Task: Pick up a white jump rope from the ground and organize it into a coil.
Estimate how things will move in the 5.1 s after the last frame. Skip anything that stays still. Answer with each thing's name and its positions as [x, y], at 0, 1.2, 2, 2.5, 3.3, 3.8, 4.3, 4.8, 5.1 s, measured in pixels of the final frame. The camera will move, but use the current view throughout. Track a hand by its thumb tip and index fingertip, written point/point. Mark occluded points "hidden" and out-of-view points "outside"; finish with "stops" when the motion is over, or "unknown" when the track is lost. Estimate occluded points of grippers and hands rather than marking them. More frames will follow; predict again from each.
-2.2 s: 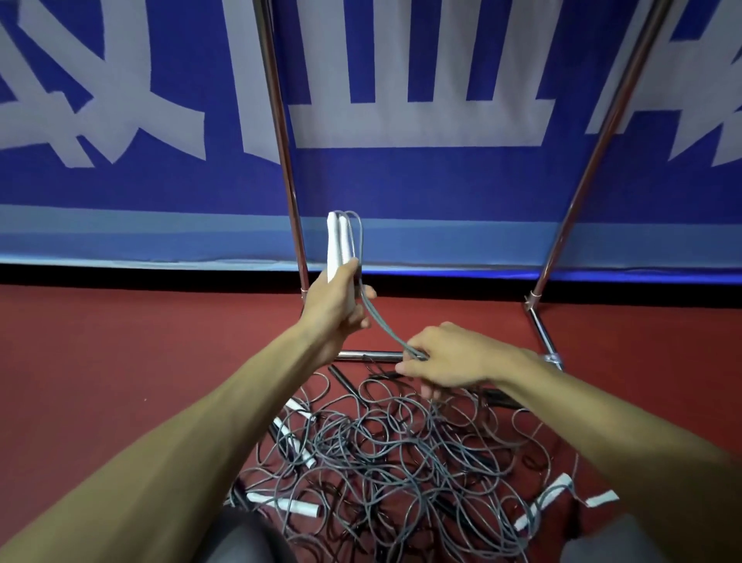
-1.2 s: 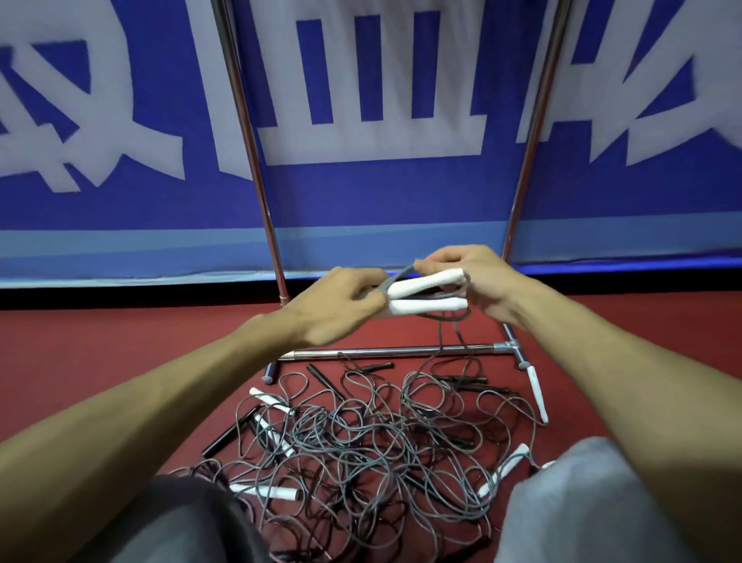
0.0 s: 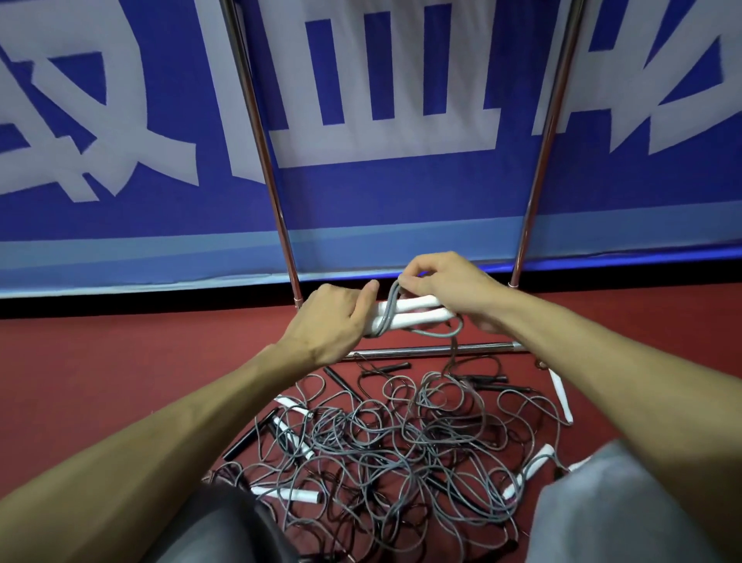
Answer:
white-handled jump rope with gray cord: [394, 313] [347, 263] [411, 359] [409, 287] [362, 320] [418, 348] [366, 278] [363, 303] [389, 362]
left hand: [372, 279]/[349, 321] [351, 289]/[346, 293] [380, 370]/[378, 355] [397, 312]/[394, 316] [360, 337]/[354, 323] [414, 378]/[404, 363] [354, 292]/[368, 298] [361, 322]/[355, 309] [363, 381]/[369, 359]
right hand: [396, 280]/[400, 291] [436, 370]/[426, 364] [427, 279]/[416, 287] [430, 289]/[438, 307] [393, 344]/[392, 349] [417, 301]/[443, 300] [396, 327]/[400, 335] [396, 342]/[402, 344] [395, 319]/[383, 315]

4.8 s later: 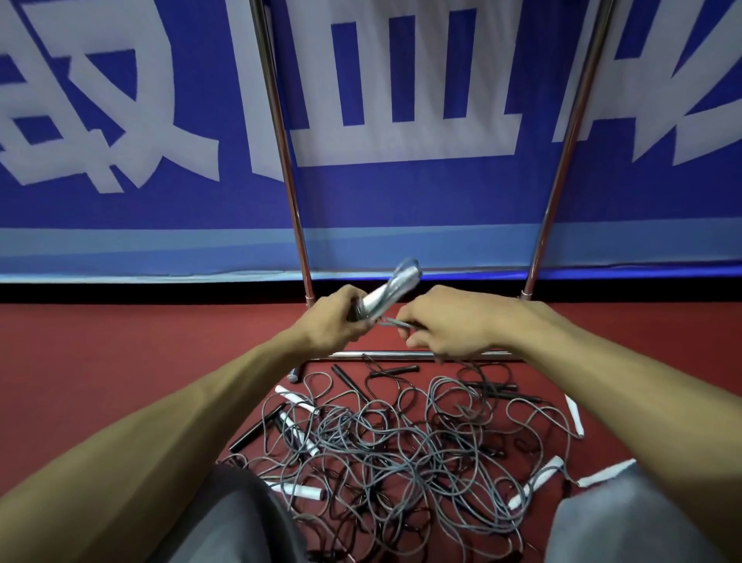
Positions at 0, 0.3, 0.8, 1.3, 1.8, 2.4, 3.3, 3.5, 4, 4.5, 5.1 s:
white-handled jump rope with gray cord: [377, 300] [401, 360] [433, 322] [363, 281] [391, 349] [415, 314] [411, 334] [413, 321] [378, 271] [367, 301] [418, 358]
left hand: [374, 319]/[368, 306] [374, 378]/[380, 357] [432, 342]/[422, 341] [364, 285]/[362, 277] [382, 364]/[379, 340] [422, 314]/[418, 327] [411, 349]/[402, 331] [442, 332]/[413, 326] [382, 261]/[388, 258] [371, 317]/[355, 299] [438, 375]/[428, 366]
right hand: [409, 339]/[415, 342] [408, 317]/[396, 312] [447, 309]/[443, 310] [427, 340]/[410, 336] [405, 320]/[399, 328] [443, 306]/[441, 317] [408, 292]/[403, 293] [416, 280]/[420, 282] [407, 265]/[405, 291] [408, 338]/[413, 340] [416, 325]/[427, 322]

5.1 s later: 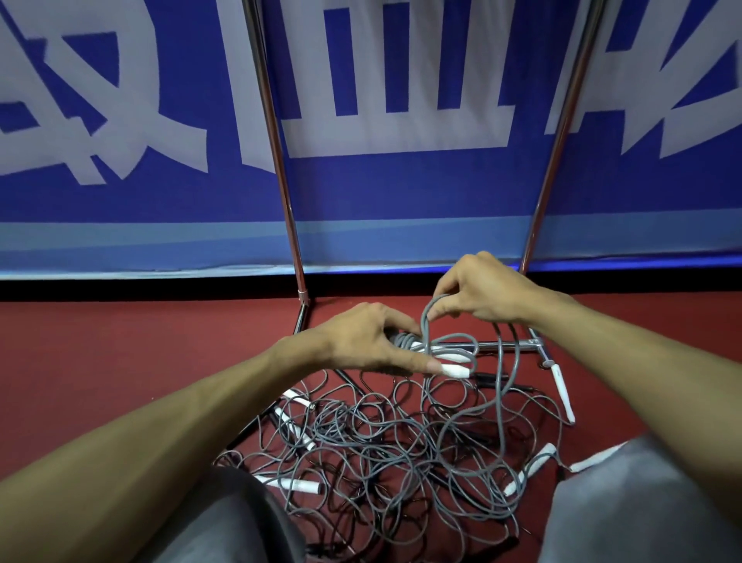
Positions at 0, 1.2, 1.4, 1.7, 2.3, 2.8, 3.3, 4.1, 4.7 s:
white-handled jump rope with gray cord: [420, 348] [408, 343] [413, 326] [396, 295] [363, 290] [402, 343] [408, 323] [364, 287] [369, 311]
left hand: [441, 364]/[430, 356] [410, 364]/[419, 339] [439, 347]/[436, 330] [412, 295]/[410, 291] [376, 289]/[368, 275] [411, 368]/[403, 350] [422, 341]/[421, 334] [379, 261]/[383, 265] [393, 285]/[390, 300]
right hand: [417, 316]/[427, 313] [402, 300]/[416, 289] [413, 294]/[436, 297] [439, 275]/[432, 282] [402, 318]/[419, 340] [399, 307]/[401, 306] [405, 286]/[467, 296] [396, 302]/[400, 314] [400, 244]/[379, 228]

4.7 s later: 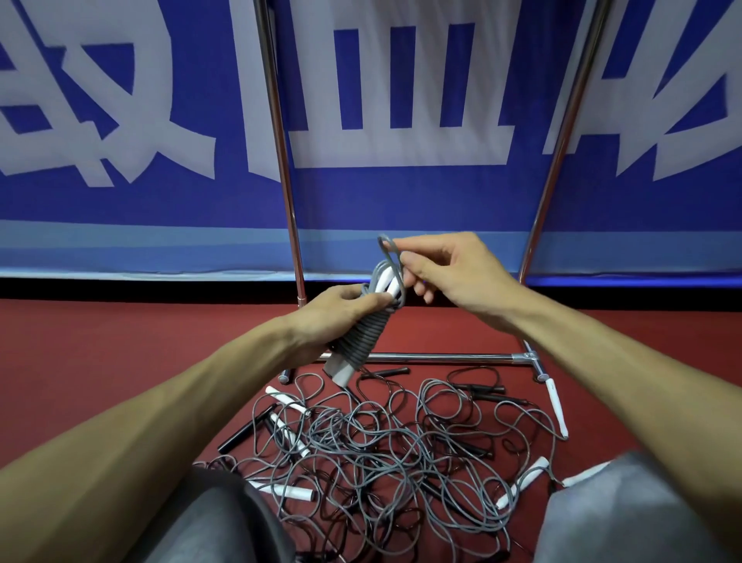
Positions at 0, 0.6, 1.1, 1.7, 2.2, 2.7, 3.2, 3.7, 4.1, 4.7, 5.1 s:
white-handled jump rope with gray cord: [369, 319] [370, 314] [370, 292] [384, 310] [393, 304] [408, 288] [461, 104] outside outside outside outside
left hand: [393, 295]/[389, 309] [387, 287]/[393, 291] [373, 248]/[378, 240] [401, 285]/[409, 256] [396, 324]/[387, 279] [400, 258]/[422, 226] outside outside outside outside [525, 145]/[527, 151]
right hand: [401, 256]/[381, 240] [405, 230]/[387, 234] [401, 234]/[394, 235] [397, 265]/[417, 250] [402, 255]/[410, 269] [416, 156]/[417, 177] outside outside outside outside [556, 168]/[549, 169]

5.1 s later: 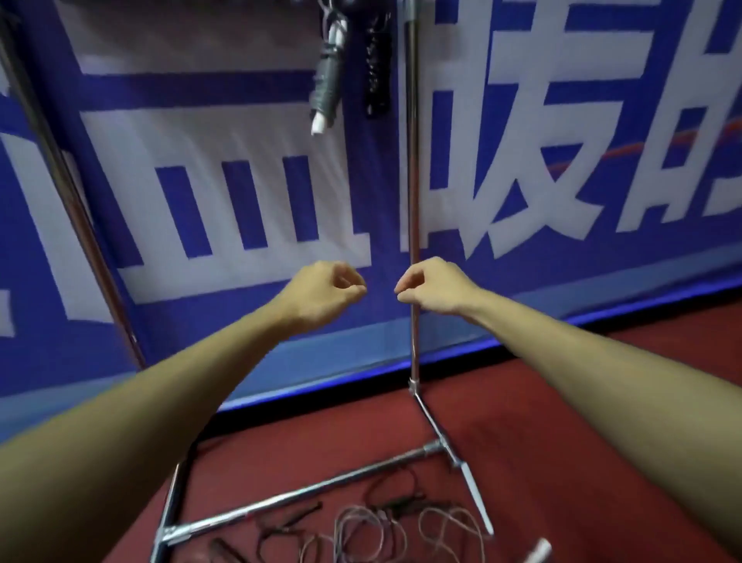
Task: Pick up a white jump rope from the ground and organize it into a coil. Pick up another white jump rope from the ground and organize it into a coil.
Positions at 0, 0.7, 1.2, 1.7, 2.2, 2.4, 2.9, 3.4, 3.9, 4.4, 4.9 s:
white-handled jump rope with gray cord: [477, 498] [471, 490] [482, 521] [324, 491] [192, 483] [183, 472] [138, 499] [272, 528] [215, 497] [107, 496] [242, 549]
left hand: [363, 288]/[368, 290] [410, 527]/[418, 526] [391, 541]/[401, 541] [317, 492]/[321, 480] [198, 482]/[184, 509] [170, 496]/[170, 517] [145, 485]/[138, 504] [305, 526]/[321, 514] [228, 467]/[238, 471] [119, 471]/[125, 471] [268, 549]/[279, 532]
right hand: [402, 297]/[396, 295] [481, 540]/[481, 535] [473, 557]/[471, 544] [332, 438]/[328, 432] [205, 414]/[198, 403] [216, 457]/[217, 457] [253, 503]/[248, 515] [294, 424]/[299, 412] [292, 482]/[287, 445] [263, 557]/outside [291, 398]/[283, 409]

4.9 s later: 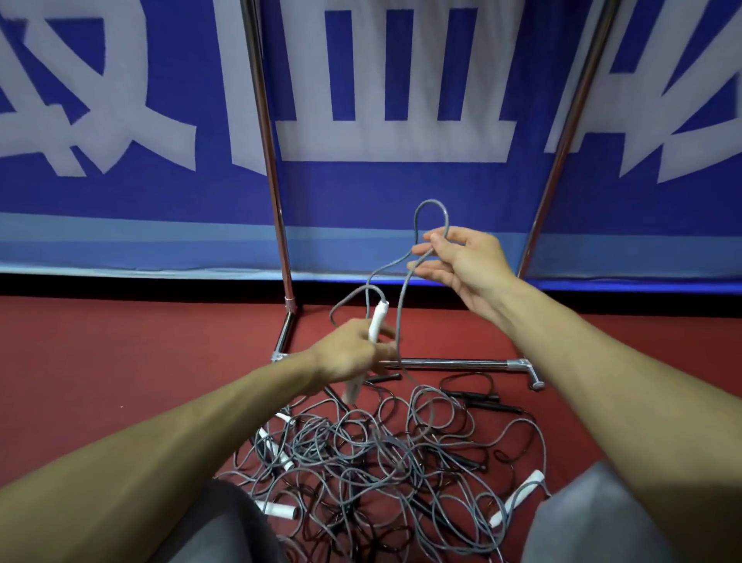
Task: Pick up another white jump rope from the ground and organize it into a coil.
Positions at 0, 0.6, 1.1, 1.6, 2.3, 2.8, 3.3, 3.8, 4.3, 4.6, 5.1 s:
white-handled jump rope with gray cord: [368, 348] [384, 317] [311, 264] [366, 346] [336, 293] [323, 297] [297, 289] [345, 348] [343, 309] [310, 275] [326, 331]
left hand: [393, 349]/[399, 345] [413, 300]/[406, 307] [324, 232]/[327, 244] [397, 349]/[414, 334] [371, 277]/[370, 284] [350, 263]/[349, 283] [312, 249]/[314, 262] [381, 342]/[396, 334] [371, 277]/[382, 275] [322, 234]/[331, 219] [358, 317]/[376, 309]
right hand: [433, 236]/[427, 242] [439, 270]/[436, 271] [388, 336]/[383, 322] [444, 243]/[443, 242] [414, 330]/[373, 309] [382, 298]/[390, 297] [376, 323]/[374, 324] [441, 232]/[437, 233] [451, 237]/[428, 255] [379, 344]/[353, 332] [417, 243]/[411, 240]

